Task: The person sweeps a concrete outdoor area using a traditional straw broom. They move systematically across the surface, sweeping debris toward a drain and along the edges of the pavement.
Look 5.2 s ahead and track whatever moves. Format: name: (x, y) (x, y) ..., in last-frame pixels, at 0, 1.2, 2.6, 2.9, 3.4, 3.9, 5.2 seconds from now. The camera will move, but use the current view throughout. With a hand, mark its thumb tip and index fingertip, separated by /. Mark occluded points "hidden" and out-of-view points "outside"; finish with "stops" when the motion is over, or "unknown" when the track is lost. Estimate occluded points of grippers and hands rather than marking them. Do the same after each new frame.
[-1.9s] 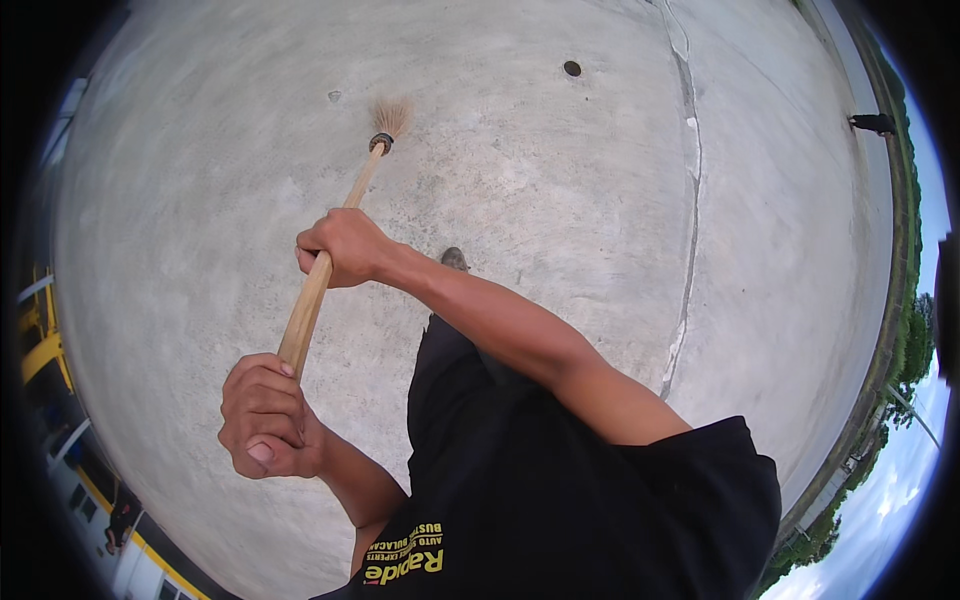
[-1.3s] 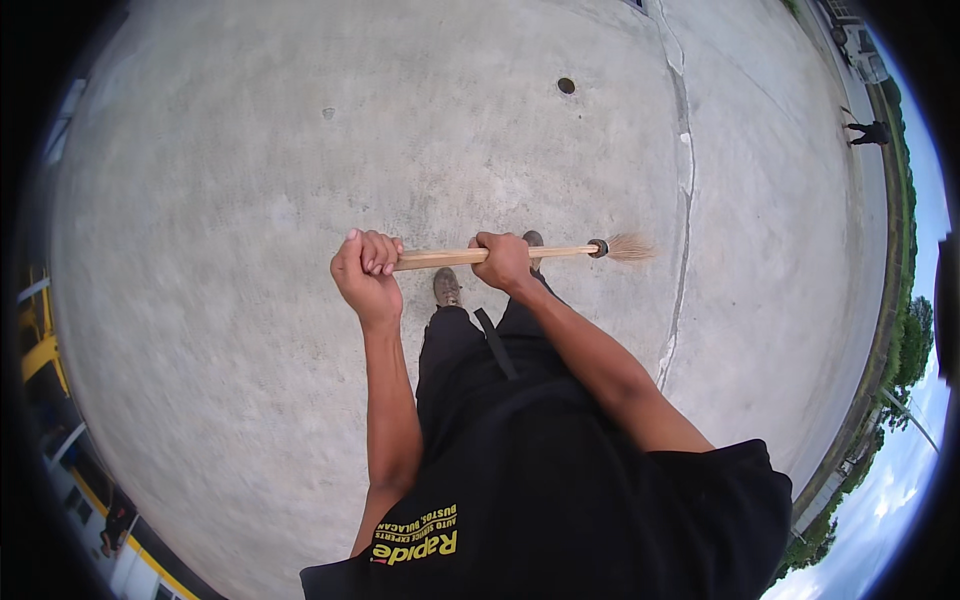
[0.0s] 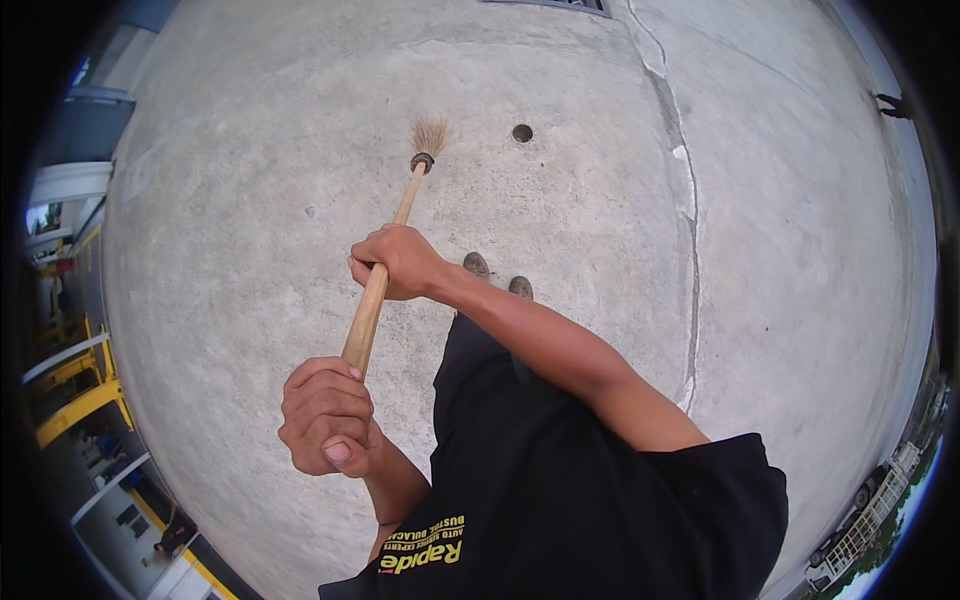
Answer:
straw broom with wooden handle: (403, 211) (377, 72) outside outside outside outside outside
left hand: (333, 439)/(356, 432) (312, 89)/(322, 118) outside outside outside outside outside
right hand: (357, 266)/(380, 270) (369, 134)/(374, 132) (542, 20)/(546, 21) outside (506, 43)/(505, 45) outside outside

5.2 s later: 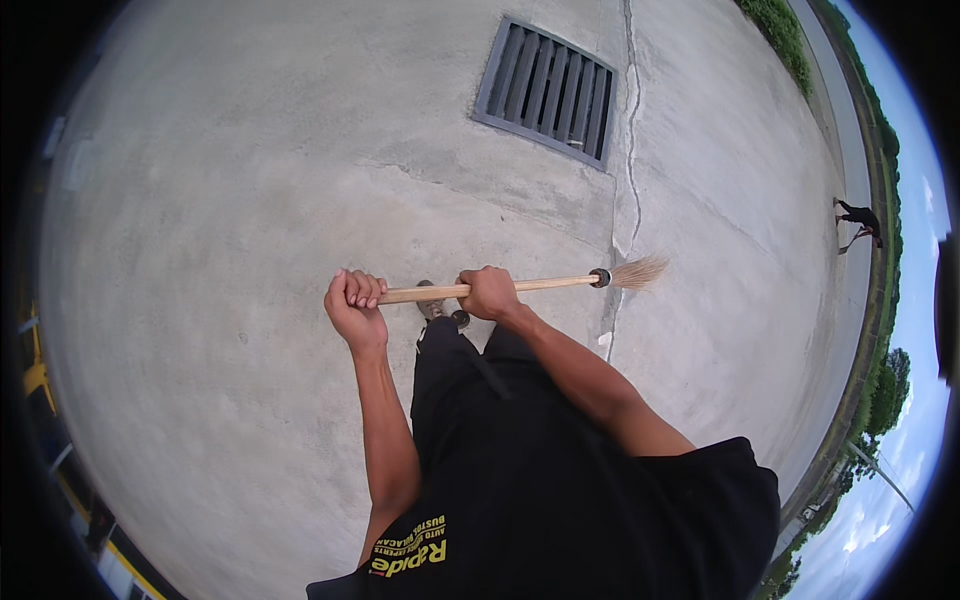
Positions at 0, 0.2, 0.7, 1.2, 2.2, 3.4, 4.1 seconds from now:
straw broom with wooden handle: (526, 285) (461, 262) (643, 300) (653, 272) (657, 194) (746, 176) (761, 98)
left hand: (338, 270)/(348, 300) (220, 417)/(265, 440) (613, 312)/(605, 337) (678, 469)/(651, 471) (735, 285)/(719, 319) (779, 194)/(769, 211) (804, 108)/(794, 123)
right hand: (462, 294)/(462, 289) (380, 319)/(374, 313) (586, 311)/(584, 308) (573, 325)/(568, 322) (611, 252)/(607, 248) (708, 195)/(707, 194) (726, 113)/(727, 114)

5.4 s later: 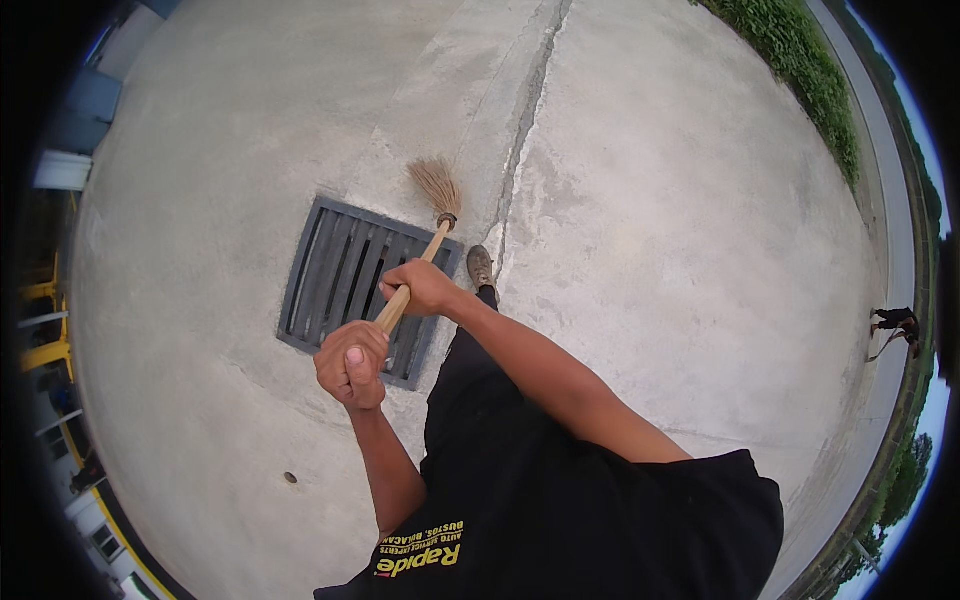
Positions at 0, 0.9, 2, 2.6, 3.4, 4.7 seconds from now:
straw broom with wooden handle: (429, 253) (541, 95) (643, 128) (607, 34) outside (645, 24)
left hand: (366, 340)/(378, 366) (490, 78)/(500, 122) (537, 35)/(544, 59) outside/(571, 3) outside (669, 92)/(684, 95)
right hand: (398, 298)/(407, 296) (481, 152)/(485, 150) (578, 147)/(575, 147) (558, 68)/(564, 74) (531, 58)/(528, 59) (650, 76)/(647, 78)

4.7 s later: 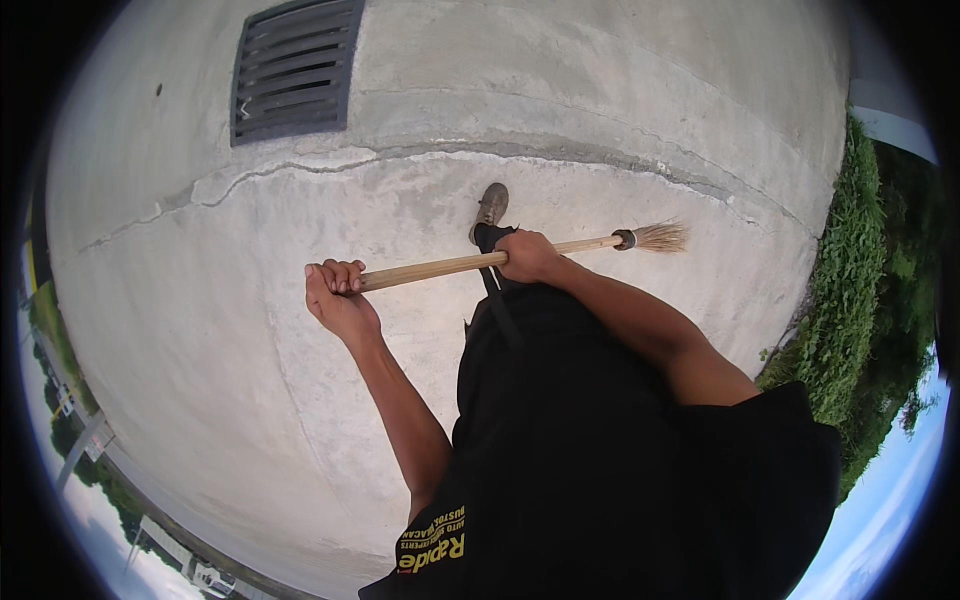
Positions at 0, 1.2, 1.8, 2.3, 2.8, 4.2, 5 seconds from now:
straw broom with wooden handle: (566, 247) (556, 264) (674, 270) (732, 252) (684, 229) (757, 267) (753, 267)
left hand: (307, 271)/(329, 296) outside/(457, 576) (518, 515)/(546, 512) (674, 258)/(674, 287) (735, 557)/(715, 534) (668, 274)/(672, 298) (694, 310)/(695, 333)
right hand: (498, 265)/(499, 263) (482, 317)/(475, 314) (607, 314)/(602, 309) (673, 255)/(670, 253) (616, 292)/(620, 292) (702, 271)/(700, 269) (693, 277)/(689, 275)

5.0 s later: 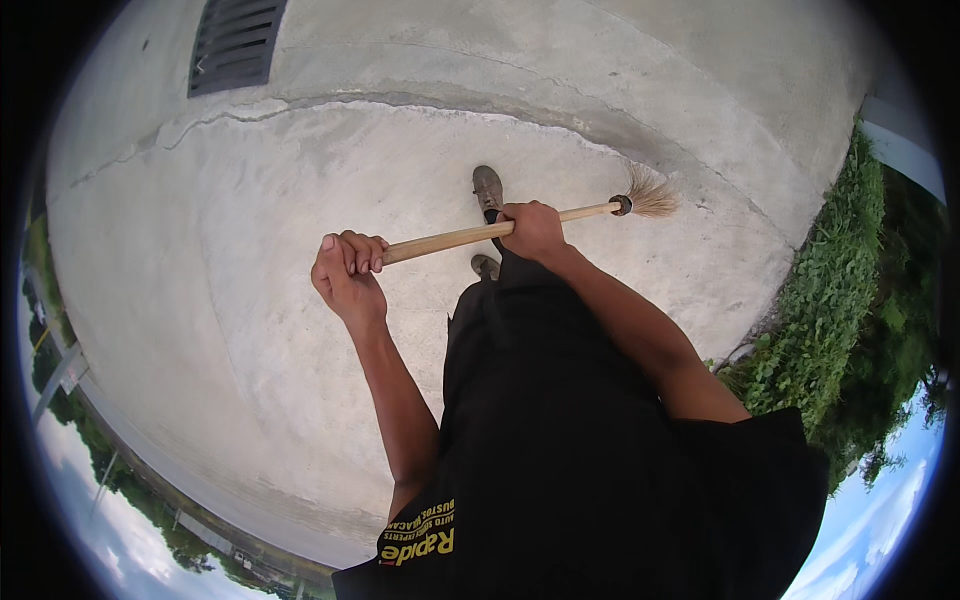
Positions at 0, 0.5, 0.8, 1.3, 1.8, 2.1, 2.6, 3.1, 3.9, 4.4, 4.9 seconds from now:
straw broom with wooden handle: (567, 214) (532, 271) (662, 335) (567, 380) (707, 417) (694, 439) (693, 433) (725, 374) (755, 331) (767, 342) (793, 339)
left hand: (317, 244)/(340, 278) (420, 454)/(434, 448) (548, 342)/(550, 363) (484, 569)/(487, 557) (669, 413)/(660, 425) (639, 561)/(631, 553) (643, 477)/(638, 481) (694, 499)/(680, 491) (727, 517)/(714, 507) (721, 404)/(720, 415) (812, 383)/(798, 392)
right hand: (498, 229)/(496, 225) (476, 294)/(475, 293) (610, 312)/(614, 317) (508, 402)/(509, 403) (676, 388)/(677, 392) (645, 441)/(646, 439) (651, 424)/(650, 421) (669, 375)/(670, 376) (691, 349)/(694, 348) (726, 347)/(724, 342) (748, 335)/(747, 332)

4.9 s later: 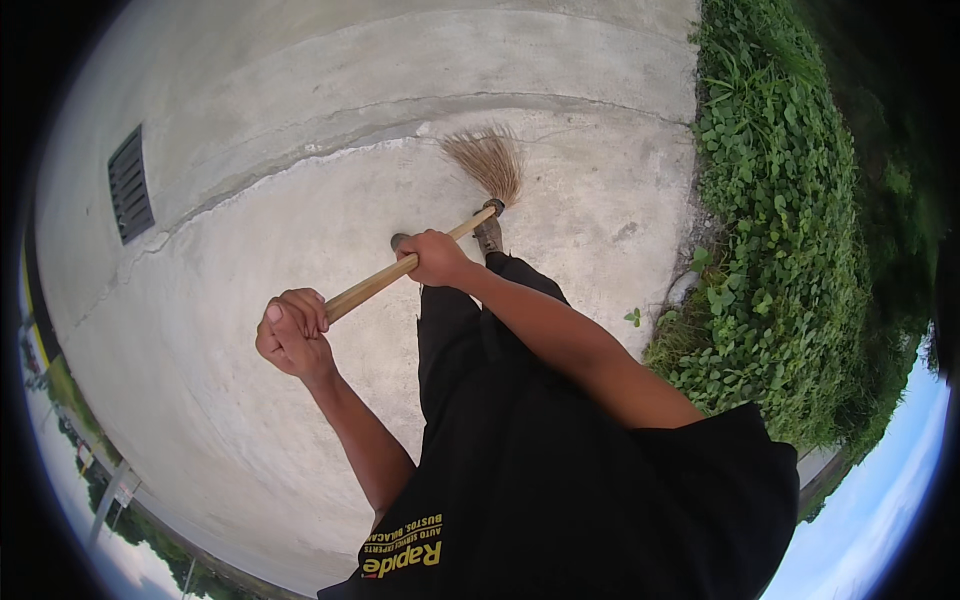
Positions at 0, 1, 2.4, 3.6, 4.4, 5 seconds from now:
straw broom with wooden handle: (461, 229) (351, 205) (252, 124) (637, 113) outside (717, 34)
left hand: (277, 308)/(309, 336) (216, 342)/(249, 357) (96, 346)/(127, 359) (576, 81)/(570, 133) outside outside
right hand: (412, 266)/(406, 263) (350, 262)/(348, 262) (233, 201)/(238, 197) (550, 131)/(563, 144) outside (641, 19)/(636, 16)

